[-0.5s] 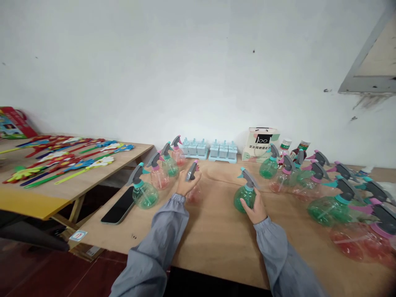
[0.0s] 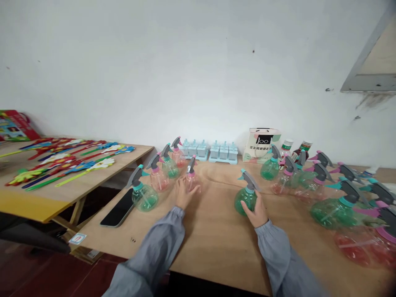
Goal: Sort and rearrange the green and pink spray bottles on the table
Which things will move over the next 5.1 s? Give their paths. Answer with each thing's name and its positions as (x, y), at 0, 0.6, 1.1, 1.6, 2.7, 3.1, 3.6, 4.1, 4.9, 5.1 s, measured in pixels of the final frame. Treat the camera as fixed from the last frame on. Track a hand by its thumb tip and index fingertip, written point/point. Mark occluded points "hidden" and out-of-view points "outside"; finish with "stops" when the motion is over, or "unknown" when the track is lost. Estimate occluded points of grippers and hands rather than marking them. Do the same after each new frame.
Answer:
pink spray bottle: (191, 179) (192, 154) stops
green spray bottle: (246, 197) (246, 197) (231, 197) (214, 199) (209, 201) (208, 203) (205, 207) (203, 207) (197, 194) (192, 192)
pink spray bottle: (283, 179) (283, 179) (283, 179) (285, 181) (252, 194) stops
left hand: (198, 187)/(187, 178) (197, 157)/(187, 152) (230, 194)/(224, 174) (221, 191)/(218, 178) (213, 186)/(218, 183) (214, 187)/(220, 183) (214, 190)/(221, 186) (211, 192)/(219, 187) (204, 181)/(206, 172) (198, 178)/(198, 172)
right hand: (243, 202)/(253, 188) (242, 202)/(253, 191) (231, 206)/(239, 191) (274, 184)/(295, 180) (243, 202)/(259, 192) stops

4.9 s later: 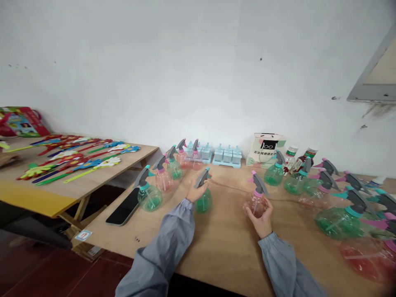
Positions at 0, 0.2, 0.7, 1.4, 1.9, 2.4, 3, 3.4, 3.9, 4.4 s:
green spray bottle: (203, 196) (197, 193) (194, 192) (191, 169) stops
pink spray bottle: (256, 201) (256, 201) (255, 202) (254, 202) (246, 202) (227, 207) (214, 216) (216, 211) (219, 216) hidden
green spray bottle: (275, 172) (275, 172) (275, 172) (275, 172) (275, 172) (275, 172) (276, 171) (265, 201) (262, 213) (262, 213)
left hand: (208, 183)/(211, 175) (202, 180)/(203, 174) (200, 196)/(191, 182) (194, 172)/(186, 165) (222, 190)/(214, 173) (232, 206)/(229, 183) (222, 199)/(225, 182) (220, 195)/(227, 188) (224, 200)/(231, 195) unknown
right hand: (247, 207)/(264, 198) (246, 207)/(264, 198) (246, 207)/(264, 198) (245, 208)/(261, 198) (241, 211)/(252, 199) (250, 199)/(258, 192) (265, 167)/(282, 169) (259, 206)/(274, 194) (255, 220)/(270, 207) (255, 220)/(270, 207)

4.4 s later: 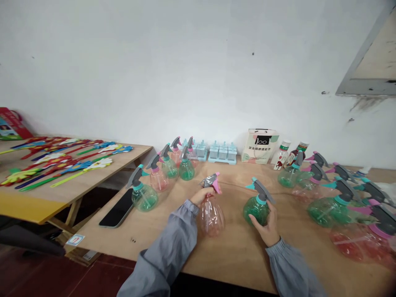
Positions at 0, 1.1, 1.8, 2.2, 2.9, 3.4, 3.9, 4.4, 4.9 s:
pink spray bottle: hidden (198, 205) (175, 181) stops
green spray bottle: (257, 206) (256, 206) (256, 207) (255, 206) (236, 209) (224, 211) (215, 215) (208, 212) (212, 213)
pink spray bottle: (360, 238) (360, 238) (360, 238) (360, 238) (360, 238) (304, 217) (270, 204) (247, 195) (250, 197)
right hand: (251, 214)/(264, 200) (250, 214)/(264, 200) (250, 213)/(264, 200) (249, 213)/(263, 199) (238, 220)/(245, 202) unknown

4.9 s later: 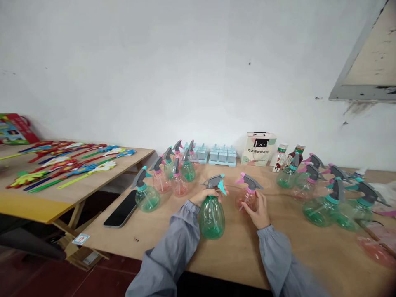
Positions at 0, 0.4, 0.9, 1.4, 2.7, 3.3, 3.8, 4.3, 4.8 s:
green spray bottle: (212, 212) (213, 213) (215, 210) (215, 210) (170, 198) stops
pink spray bottle: (248, 197) (248, 198) (248, 198) (248, 198) (249, 199) (248, 198) (234, 201) (220, 204) (215, 208)
green spray bottle: (323, 208) (323, 208) (323, 208) (323, 208) (323, 208) (323, 208) (323, 208) (324, 207) (287, 203)
left hand: (219, 196)/(225, 190) (218, 193)/(223, 190) (218, 190)/(222, 186) (217, 189)/(221, 185) (174, 182)/(162, 175) (192, 200)/(180, 190) (242, 194)/(229, 178) (222, 187)/(220, 178) (219, 187)/(222, 181)
right hand: (243, 202)/(253, 190) (244, 203)/(254, 190) (244, 203)/(254, 191) (244, 203)/(255, 191) (244, 203)/(254, 191) (241, 204)/(254, 191) (242, 210)/(241, 199) (315, 200)/(352, 205) (281, 201)/(296, 198)

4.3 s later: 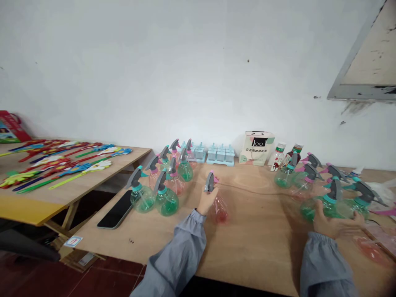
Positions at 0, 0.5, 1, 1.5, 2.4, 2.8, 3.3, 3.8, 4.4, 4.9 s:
pink spray bottle: (217, 204) (213, 208) (214, 211) (215, 212) (214, 211) (216, 212) (213, 205) (210, 194) (206, 168) (206, 159)
green spray bottle: (322, 206) (285, 203) (250, 197) (250, 198) stops
left hand: (220, 187)/(218, 178) (217, 187)/(220, 180) (222, 188)/(222, 181) (219, 188)/(223, 185) (216, 190)/(223, 184) (220, 190)/(224, 182) (218, 189)/(221, 179) (217, 191)/(207, 176) (210, 172)/(200, 163) (211, 162)/(202, 156)
right hand: (313, 199)/(350, 205) (279, 200)/(294, 197) (247, 199)/(254, 191) (248, 200)/(255, 191) stops

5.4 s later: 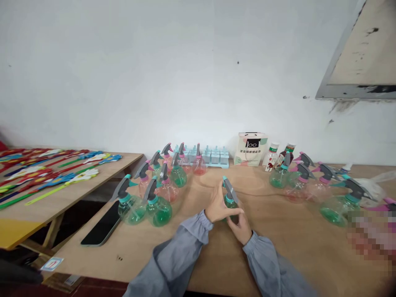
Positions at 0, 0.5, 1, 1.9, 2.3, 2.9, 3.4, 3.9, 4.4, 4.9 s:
green spray bottle: (230, 204) (213, 206) (210, 216) (211, 218) (211, 219) (212, 221) (211, 216) (206, 206) (197, 200) (196, 182)
pink spray bottle: (296, 186) (299, 187) (290, 189) (246, 200) stops
left hand: (241, 208)/(224, 178) (218, 195)/(215, 177) (214, 193)/(218, 184) unknown
right hand: (227, 214)/(232, 197) (289, 188)/(307, 184) (275, 191)/(292, 186) (240, 206)/(252, 192) stops

